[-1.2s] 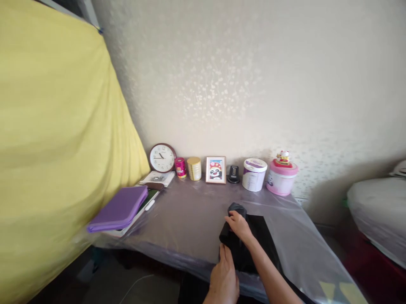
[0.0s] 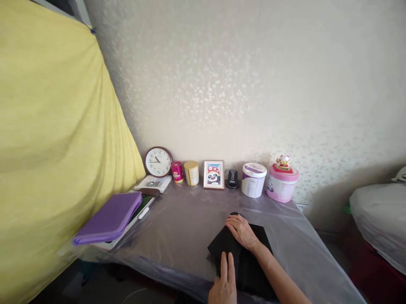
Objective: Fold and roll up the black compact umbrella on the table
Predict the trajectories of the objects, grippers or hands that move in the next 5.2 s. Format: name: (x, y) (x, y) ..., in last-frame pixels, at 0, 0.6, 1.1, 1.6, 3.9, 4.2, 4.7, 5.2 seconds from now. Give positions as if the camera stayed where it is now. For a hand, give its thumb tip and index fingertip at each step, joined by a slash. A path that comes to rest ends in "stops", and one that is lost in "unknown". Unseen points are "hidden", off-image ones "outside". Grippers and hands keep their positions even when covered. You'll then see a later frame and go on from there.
left hand: (221, 288)/(230, 255) (219, 288)/(227, 253) (223, 303)/(228, 254) (220, 284)/(224, 258) (218, 282)/(227, 251) (219, 287)/(226, 250) (219, 289)/(224, 250) (219, 291)/(223, 257)
right hand: (228, 224)/(224, 226) (263, 226)/(262, 225) (266, 249)/(263, 246) (225, 225)/(224, 221) (258, 222)/(256, 220) (264, 246)/(262, 246) (253, 240)/(251, 238) (225, 227)/(225, 223)

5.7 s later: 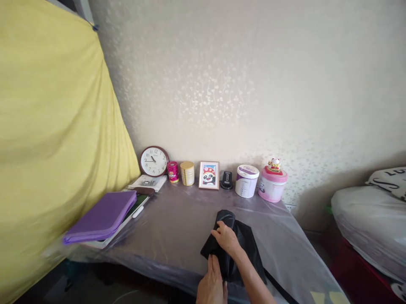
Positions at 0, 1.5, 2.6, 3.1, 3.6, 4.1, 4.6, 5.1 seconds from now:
black compact umbrella: (227, 247) (227, 246) (251, 236) (234, 243) (236, 252) (236, 253) (236, 250) (231, 248)
left hand: (219, 285)/(214, 257) (215, 288)/(218, 247) (228, 266)/(226, 237) (219, 274)/(216, 244) (221, 281)/(214, 249) (223, 279)/(216, 250) (223, 278)/(216, 249) (221, 281)/(219, 256)
right hand: (215, 230)/(214, 227) (219, 213)/(216, 218) unknown

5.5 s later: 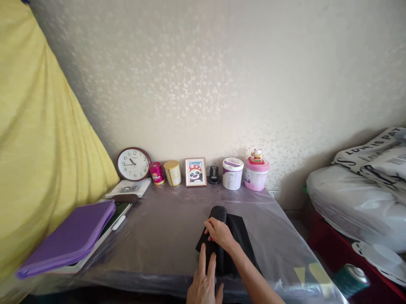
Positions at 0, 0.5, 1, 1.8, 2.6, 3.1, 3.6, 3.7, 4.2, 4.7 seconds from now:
left hand: (214, 286)/(214, 253) (211, 280)/(214, 247) (207, 273)/(212, 243) (210, 276)/(210, 245) (211, 275)/(207, 247) (211, 278)/(205, 248) (210, 279)/(210, 244) (210, 278)/(209, 245) (209, 280)/(205, 246) (210, 274)/(204, 246)
right hand: (207, 222)/(206, 228) (207, 235)/(201, 237) (210, 212)/(208, 217) (244, 226)/(242, 229) (213, 218)/(214, 216) (206, 223)/(206, 222) (204, 229)/(202, 237) (205, 233)/(200, 237) (209, 215)/(205, 219) (241, 215)/(238, 218)

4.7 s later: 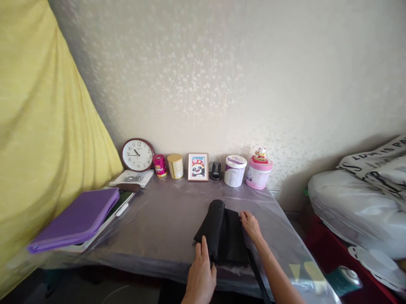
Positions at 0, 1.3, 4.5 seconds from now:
black compact umbrella: (219, 233) (216, 234) (207, 239)
right hand: (241, 212)/(238, 214) (206, 220)/(207, 218) (215, 226)/(215, 221)

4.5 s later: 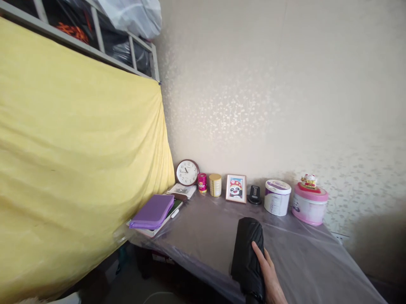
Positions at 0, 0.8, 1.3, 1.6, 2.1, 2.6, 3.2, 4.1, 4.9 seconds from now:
black compact umbrella: (248, 258) (255, 266) (259, 273) (257, 276) (256, 278) (257, 279) (257, 279) (253, 253) (252, 252)
right hand: (256, 244)/(255, 243) (261, 250)/(258, 244) (262, 253)/(257, 250) (258, 254)/(260, 251) (253, 254)/(259, 253) (254, 254)/(259, 255) (254, 253)/(257, 255) (254, 244)/(263, 239) (257, 256)/(254, 258)

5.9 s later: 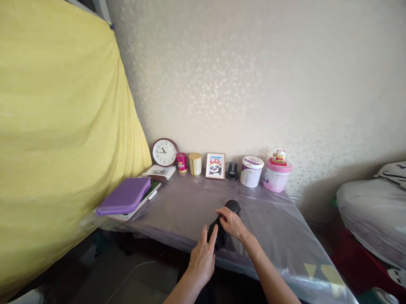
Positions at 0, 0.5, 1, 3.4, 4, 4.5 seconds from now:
black compact umbrella: (224, 224) (225, 223) (224, 224) (225, 213) (235, 221) (233, 223)
left hand: (208, 256)/(215, 226) (206, 254)/(213, 226) (209, 249)/(211, 225) (219, 240)/(219, 221) (213, 246)/(217, 221) (212, 254)/(216, 225)
right hand: (224, 219)/(215, 213) (242, 225)/(238, 222) (261, 230)/(256, 227) (245, 227)/(246, 229) (256, 211)/(249, 202) (229, 199)/(224, 199)

